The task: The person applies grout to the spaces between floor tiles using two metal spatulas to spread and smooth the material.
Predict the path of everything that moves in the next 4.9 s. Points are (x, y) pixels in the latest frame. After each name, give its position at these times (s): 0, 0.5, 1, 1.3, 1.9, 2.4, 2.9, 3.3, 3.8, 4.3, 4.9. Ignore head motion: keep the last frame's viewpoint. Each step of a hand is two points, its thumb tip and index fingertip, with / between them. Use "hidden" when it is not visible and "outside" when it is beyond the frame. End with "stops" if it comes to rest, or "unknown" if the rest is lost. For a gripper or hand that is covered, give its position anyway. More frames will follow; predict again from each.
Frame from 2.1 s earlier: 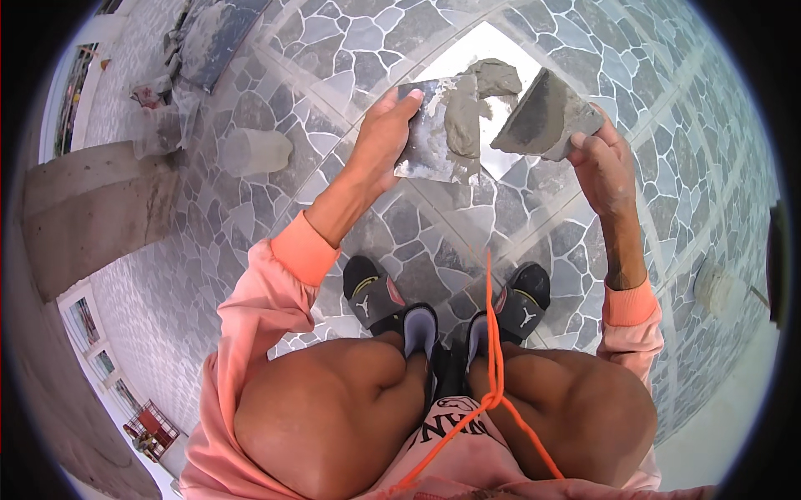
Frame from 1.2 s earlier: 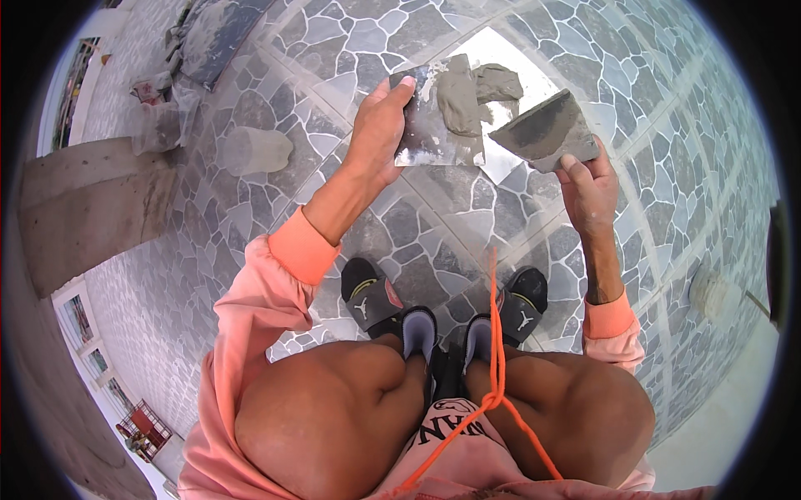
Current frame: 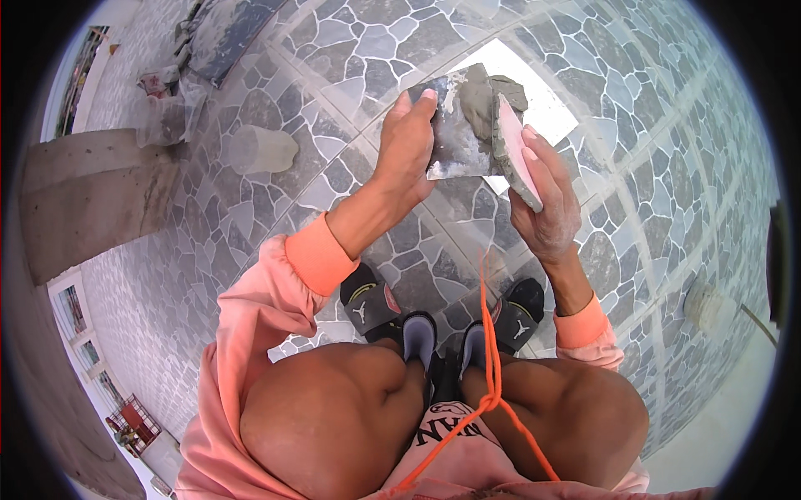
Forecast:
metal spatula with black grip: (457, 127) (451, 127) (465, 135) (455, 126) (448, 137) (468, 138) (463, 128) (455, 135) (472, 147) (458, 148) (440, 148)
pink-backed grout spatula: (516, 150) (549, 144) (555, 136) (548, 144) (551, 122) (551, 139) (543, 168) (545, 146) (536, 150) (556, 148) (538, 158)
left hand: (435, 92)/(449, 91) (426, 92)/(437, 87) (436, 102)/(449, 98) (427, 95)/(442, 91) (429, 106)/(438, 103) (441, 115)/(453, 117) (431, 101)/(445, 104) (435, 96)/(445, 93) (455, 109)/(458, 95) (444, 115)/(458, 117) (420, 118)/(434, 116)
right hand: (512, 177)/(526, 150) (553, 172)/(562, 147) (562, 163)/(559, 124) (556, 167)/(554, 136) (572, 151)/(562, 126) (545, 159)/(548, 126) (549, 179)/(554, 158) (580, 159)/(558, 145) (556, 154)/(547, 149) (556, 170)/(544, 150) (540, 177)/(538, 161)

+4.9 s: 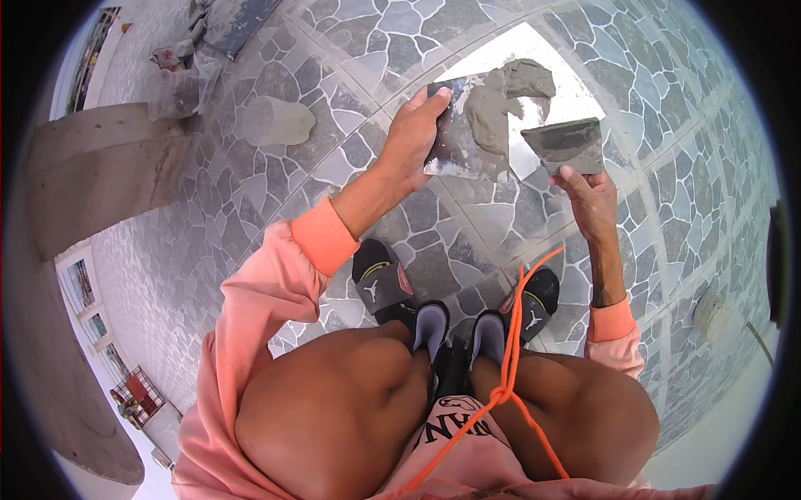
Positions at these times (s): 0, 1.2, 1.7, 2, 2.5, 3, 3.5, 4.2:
metal spatula with black grip: (468, 125) (279, 312) (278, 290) (269, 273) (262, 269) (266, 257) (264, 250) (265, 234)
pink-backed grout spatula: (567, 146) (315, 99) (390, 8) (349, 68) (288, 199) (245, 243) (252, 249) (281, 12)
left hand: (450, 92)/(464, 92) (252, 307)/(261, 293) (251, 285)/(259, 273) (248, 273)/(254, 265) (237, 256)/(248, 243) (245, 242)/(256, 233) (246, 243)/(257, 229) (241, 232)/(249, 223)
right hand: (568, 165)/(566, 150) (329, 78)/(312, 70) (418, 3)/outside unknown

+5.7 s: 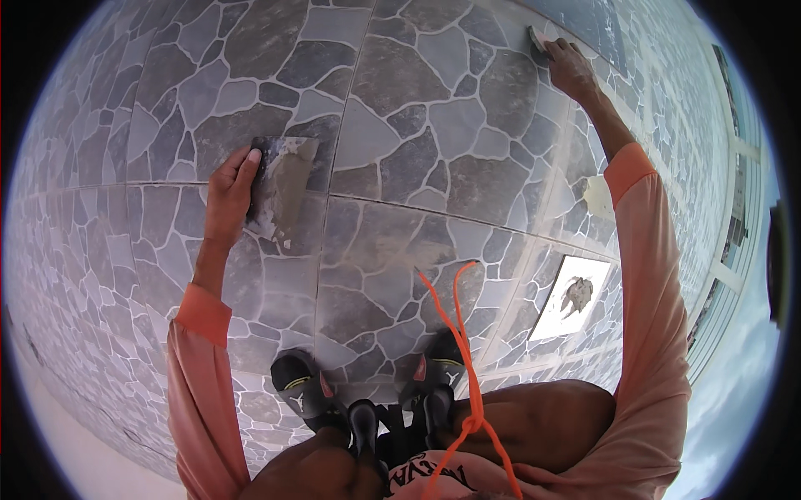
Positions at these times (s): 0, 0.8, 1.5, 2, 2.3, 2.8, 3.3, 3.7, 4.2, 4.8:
pink-backed grout spatula: (538, 45) (511, 23) outside (589, 56) (581, 66) (507, 16) outside outside outside outside
right hand: (556, 54)/(547, 41) (531, 26)/(523, 14) (499, 5)/outside (581, 45)/(584, 47) (580, 58)/(583, 64) (502, 5)/(511, 4) outside (478, 8)/outside outside outside

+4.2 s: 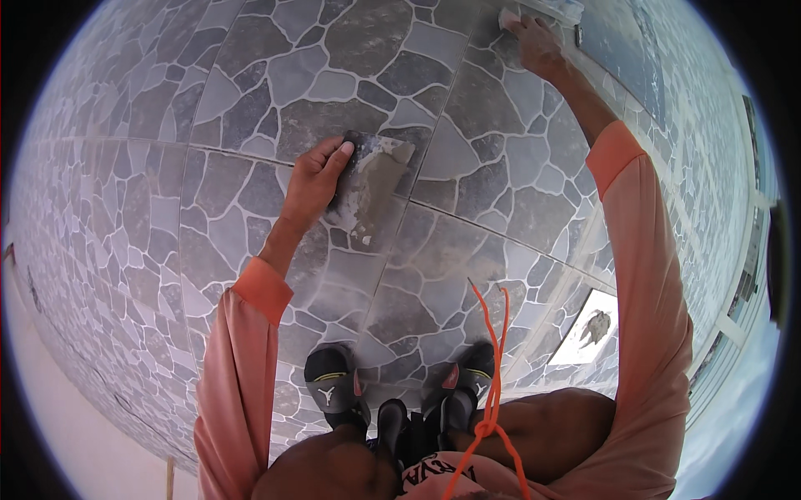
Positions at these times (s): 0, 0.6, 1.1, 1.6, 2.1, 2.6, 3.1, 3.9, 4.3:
metal spatula with black grip: (369, 185) (375, 183) (370, 186) (375, 188) (377, 190) (371, 192) (386, 186) (367, 191) (359, 196)
pink-backed grout spatula: (511, 20) (521, 13) (482, 1) (597, 84) outside (482, 7) (506, 2) (593, 81) hidden
right hand: (523, 31)/(516, 16) (520, 15)/(517, 4) (494, 13)/(488, 0) (591, 75)/(598, 76) (483, 5)/(494, 0) (494, 18)/(487, 4) (510, 9)/outside (581, 60)/(584, 65) (466, 1)/outside

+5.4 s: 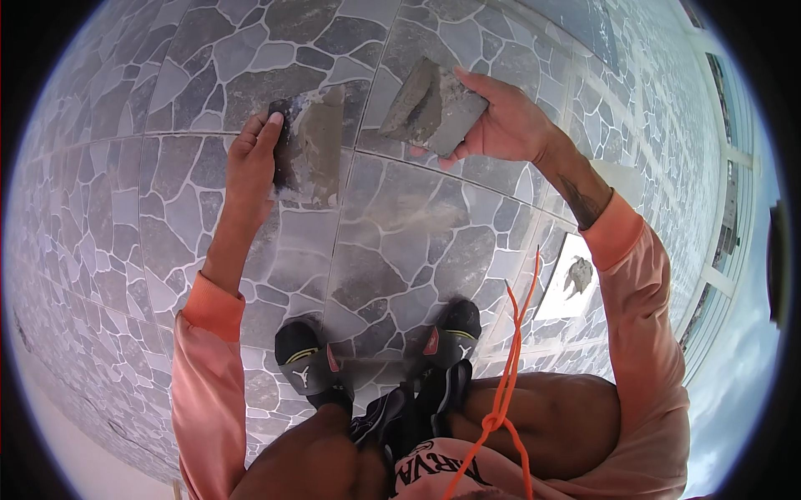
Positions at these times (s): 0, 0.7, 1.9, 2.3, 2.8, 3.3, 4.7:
metal spatula with black grip: (308, 147) (333, 140) (283, 166) (285, 168) (283, 167) (283, 167) (291, 156)
pink-backed grout spatula: (434, 109) (399, 121) outside outside (415, 1) (408, 17) (407, 23)
left hand: (278, 116)/(291, 115) (298, 104)/(310, 103) (249, 142)/(254, 142) (254, 141)/(260, 141) (253, 144)/(258, 142) (252, 143)/(258, 142) (255, 130)/(266, 128)
right hand: (463, 69)/(415, 91) (427, 150)/(392, 92) (450, 10)/outside outside (429, 10)/outside (427, 34)/(411, 17) (420, 39)/(405, 21)

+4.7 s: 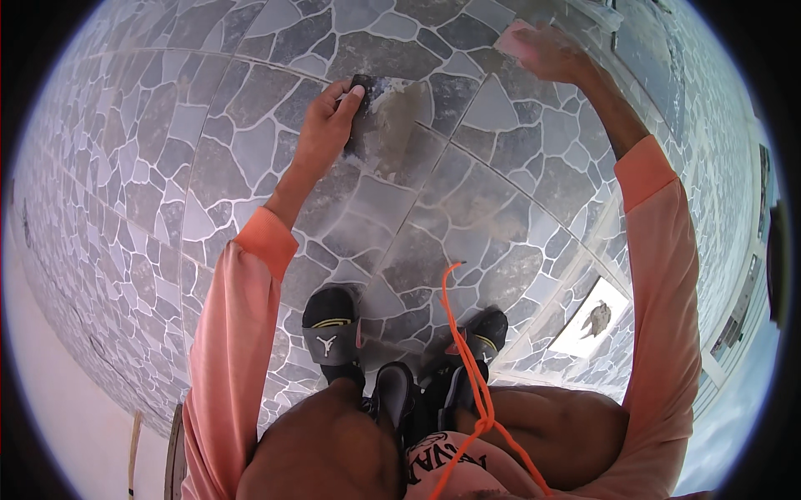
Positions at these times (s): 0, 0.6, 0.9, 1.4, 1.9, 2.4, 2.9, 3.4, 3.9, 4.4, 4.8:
metal spatula with black grip: (386, 125) (390, 124) (389, 126) (388, 127) (391, 126) (367, 129) (365, 142) stops
pink-backed grout spatula: (518, 41) (497, 86) (497, 90) (489, 115) (442, 132) (479, 125) (476, 137) (455, 150) (446, 165) (461, 149) (482, 148)
left hand: (360, 88)/(368, 91) (365, 87)/(372, 91) (361, 91)/(367, 93) (362, 90)/(367, 94) (378, 88)/(377, 91) (342, 100)/(347, 101) (342, 112)/(348, 110) stops
right hand: (526, 60)/(516, 39) (507, 110)/(498, 83) (511, 118)/(506, 95) (503, 139)/(496, 113) (460, 155)/(444, 126) (492, 146)/(483, 117) (484, 158)/(485, 133) (469, 173)/(467, 146) (462, 191)/(461, 166) (470, 178)/(476, 150) (490, 160)/(496, 145)

